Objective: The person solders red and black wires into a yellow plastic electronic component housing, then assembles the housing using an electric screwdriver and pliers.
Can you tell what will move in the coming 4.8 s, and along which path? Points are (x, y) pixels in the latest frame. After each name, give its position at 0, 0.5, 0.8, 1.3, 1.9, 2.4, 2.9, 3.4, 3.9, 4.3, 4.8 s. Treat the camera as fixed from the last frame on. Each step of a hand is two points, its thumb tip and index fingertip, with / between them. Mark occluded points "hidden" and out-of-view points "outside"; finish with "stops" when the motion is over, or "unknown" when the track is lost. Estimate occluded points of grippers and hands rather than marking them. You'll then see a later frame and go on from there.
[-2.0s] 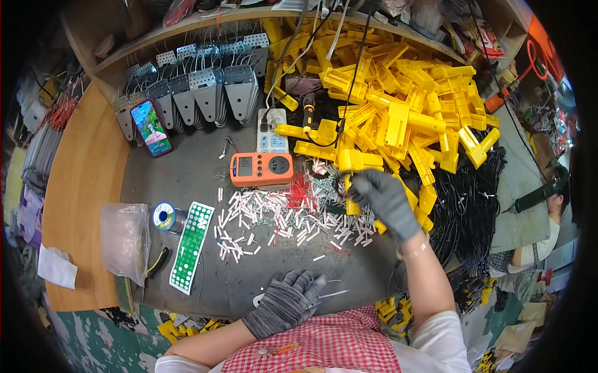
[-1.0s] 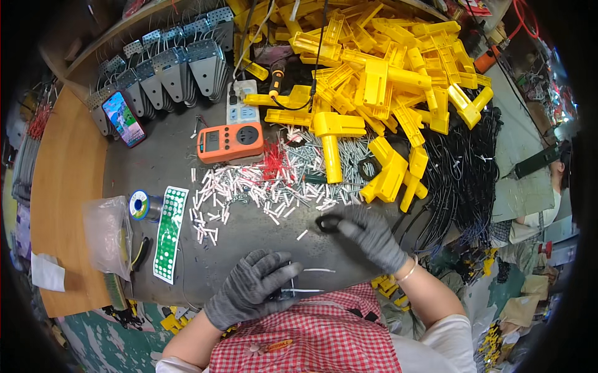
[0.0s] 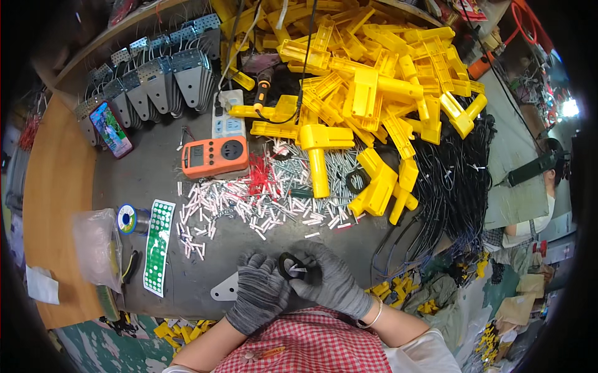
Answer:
grey metal heating plate with wires: (230, 290) (221, 291) (252, 284) stops
black plastic ring: (292, 267) (280, 274) (272, 278) stops
yellow T-shaped housing half: (320, 142) (315, 142) (261, 231) (228, 239) (222, 242) (230, 242) (226, 237) (235, 236) (240, 234) (242, 234) (254, 230)
long silver screw: hidden hidden hidden hidden hidden hidden (310, 223) (291, 213) (270, 202) (268, 220) hidden
left hand: (290, 284)/(281, 261) (289, 292)/(274, 255) (249, 263)/(246, 234) (238, 259)/(224, 236) (238, 257)/(224, 237) (244, 256)/(228, 232) (241, 253)/(225, 233) (246, 253)/(231, 232) (252, 251)/(238, 229) (252, 250)/(238, 231) (267, 258)/(251, 229)
right hand: (292, 281)/(299, 247) (318, 184)/(333, 153) (295, 232)/(288, 216) (268, 205)/(271, 197) (284, 235)/(286, 228) (292, 197)/(291, 192) (302, 232)/(301, 223) (265, 209)/(271, 204) (272, 209)/(270, 205) (270, 227)/(265, 216) (274, 248)/(261, 236)

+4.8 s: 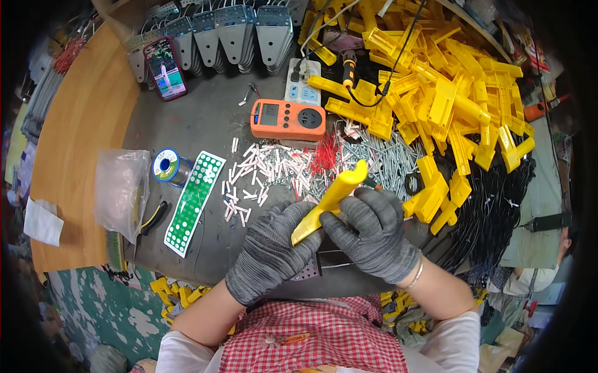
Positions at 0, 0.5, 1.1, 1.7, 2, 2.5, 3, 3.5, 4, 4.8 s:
grey metal heating plate with wires: (306, 269) (277, 264) (255, 263) (250, 263) (247, 263) (243, 263) (240, 263) (262, 265) stops
black plastic ring: (319, 264) (315, 261) hidden hidden hidden hidden hidden (295, 262) stops
yellow T-shaped housing half: (324, 207) (356, 239) (331, 250) (337, 248) (322, 248) (324, 252) (320, 251) (312, 254) stops
dark green electric screwdriver: (548, 223) (548, 223) (548, 223) (561, 217) (566, 209) (425, 227) (405, 232) (401, 228) (394, 228) (395, 230)
left hand: (320, 239)/(310, 205) (319, 279)/(315, 228) (317, 282)/(321, 238) (312, 271)/(316, 241) (301, 272)/(302, 242) (303, 281)/(311, 246) (302, 281)/(309, 243) (285, 183)/(285, 160) (270, 195)/(264, 188) (282, 212)/(280, 198)
right hand: (334, 230)/(328, 214) (375, 260)/(367, 234) (349, 266)/(346, 249) (548, 208)/(561, 228) (559, 196)/(568, 206) (434, 219)/(431, 207) (427, 225)/(424, 215) (425, 219)/(420, 204) stops

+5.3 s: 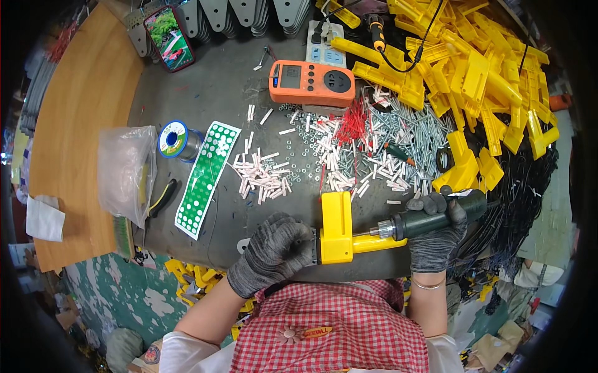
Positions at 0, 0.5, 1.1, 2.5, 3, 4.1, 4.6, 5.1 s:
grey metal heating plate with wires: (249, 245) (247, 245) (302, 249) (269, 234) (273, 228) (273, 235) stops
black plastic ring: (319, 246) (317, 246) (318, 246) (306, 242) hidden (308, 243) stops
yellow T-shaped housing half: (339, 238) (338, 238) (338, 237) (327, 235) (318, 231) (330, 236) stops
dark green electric screwdriver: (434, 216) (433, 219) (440, 218) (442, 258) (523, 258) (432, 263) (432, 259) (430, 258)
left hand: (309, 245)/(308, 237) (308, 245)/(308, 238) (305, 244)/(306, 228) (298, 264)/(301, 254) (283, 255)/(284, 248) (301, 263)/(306, 251) stops
right hand: (456, 203)/(449, 192) (457, 206)/(452, 192) (462, 214)/(457, 191) (456, 246)/(451, 234) (441, 245)/(432, 248) (454, 247)/(451, 230) (456, 249)/(449, 234) (454, 248)/(452, 228)

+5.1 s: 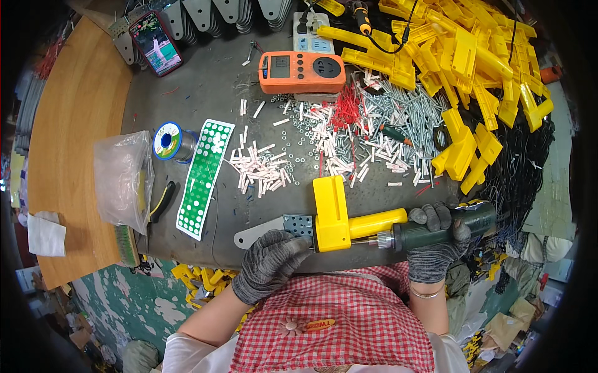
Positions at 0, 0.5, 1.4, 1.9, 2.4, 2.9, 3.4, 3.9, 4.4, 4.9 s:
grey metal heating plate with wires: (278, 228) (277, 228) (274, 227) (270, 219) (285, 230) (266, 231) (274, 228) (274, 228) (276, 228) (270, 229)
yellow T-shaped housing half: (335, 223) (333, 223) (333, 224) (319, 220) (317, 222) (306, 232) (318, 234) stops
dark green electric screwdriver: (439, 228) (436, 230) (433, 231) (553, 211) (557, 140) hidden hidden hidden (532, 142) (505, 141)
yellow T-shaped housing half: (457, 147) (457, 147) (457, 147) (457, 147) (457, 147) (457, 147) (464, 133) hidden hidden hidden
yellow T-shaped housing half: (485, 154) (485, 154) (485, 154) (485, 154) (485, 154) (485, 154) (485, 154) (485, 154) (516, 122) hidden
left hand: (306, 254)/(309, 243) (306, 254)/(309, 239) (305, 253)/(307, 232) (294, 250)/(292, 238) (291, 259)/(277, 219) (276, 249)/(263, 230) (286, 258)/(290, 222) (295, 254)/(291, 230) (300, 256)/(297, 226) (292, 254)/(292, 224)
right hand: (460, 225)/(456, 205) (461, 225)/(455, 207) (461, 226)/(455, 204) (459, 230)/(451, 212) (538, 141)/(550, 142) (487, 167)/(500, 145) (471, 166)/(476, 117) (513, 74)/(515, 56) (527, 142)/(537, 112) (496, 173)/(510, 133)

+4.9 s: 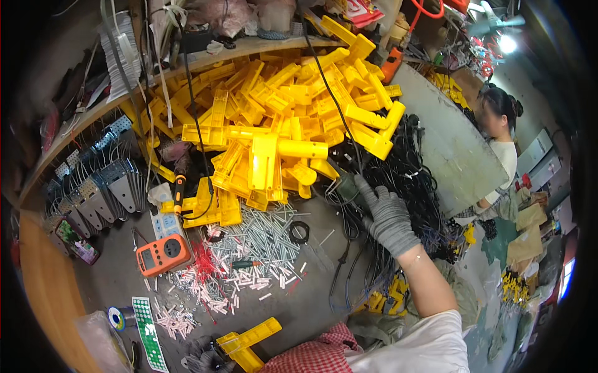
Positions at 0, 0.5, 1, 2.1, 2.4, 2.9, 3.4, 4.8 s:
grey metal heating plate with wires: (207, 353) (211, 348) (210, 344) (210, 346) (214, 347) (206, 354) (194, 357) (194, 357)
dark green electric screwdriver: (355, 193) (337, 162) (322, 161) stops
yellow T-shaped housing half: (270, 156) (266, 165) (289, 211) stops
black power cord: hidden hidden (377, 208) (424, 281) (337, 293) (301, 315) (297, 301) hidden
left hand: (232, 363)/(217, 346) (232, 362)/(218, 350) (229, 355)/(214, 343) (234, 356)/(218, 352) (235, 354)/(220, 349) (240, 361)/(225, 353) (196, 324)/(191, 316) (238, 322)/(233, 316)
right hand: (368, 220)/(361, 178) (328, 184)/(358, 158) (376, 208)/(382, 203) (425, 222)/(416, 215) (348, 297)/(347, 287) (284, 357)/(282, 353) (234, 318)/(233, 316) (239, 293)/(247, 299)

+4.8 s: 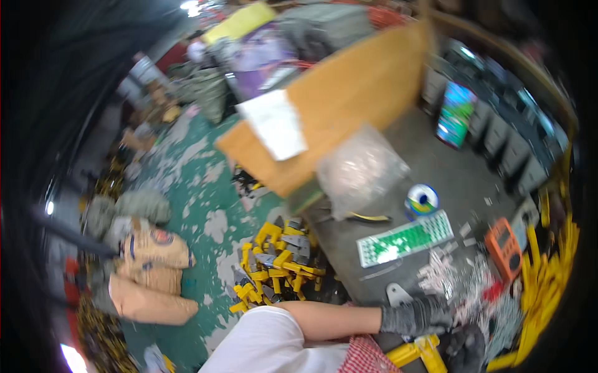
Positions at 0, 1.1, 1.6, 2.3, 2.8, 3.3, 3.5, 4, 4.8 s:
left hand: (440, 333)/(445, 327) (444, 340)/(454, 331) (431, 338)/(442, 331) (428, 347)/(443, 344) (457, 295)/(460, 284) (455, 338)/(470, 329) (439, 332)/(458, 326) (432, 335)/(452, 329) (427, 343)/(444, 341)
right hand: (474, 332)/(464, 338) (459, 339)/(452, 340) (439, 344)/(438, 341) (440, 348)/(444, 334) (458, 322)/(457, 320) (462, 340)/(462, 342) (448, 341)/(444, 343) (450, 344)/(444, 342) (444, 347)/(445, 334)

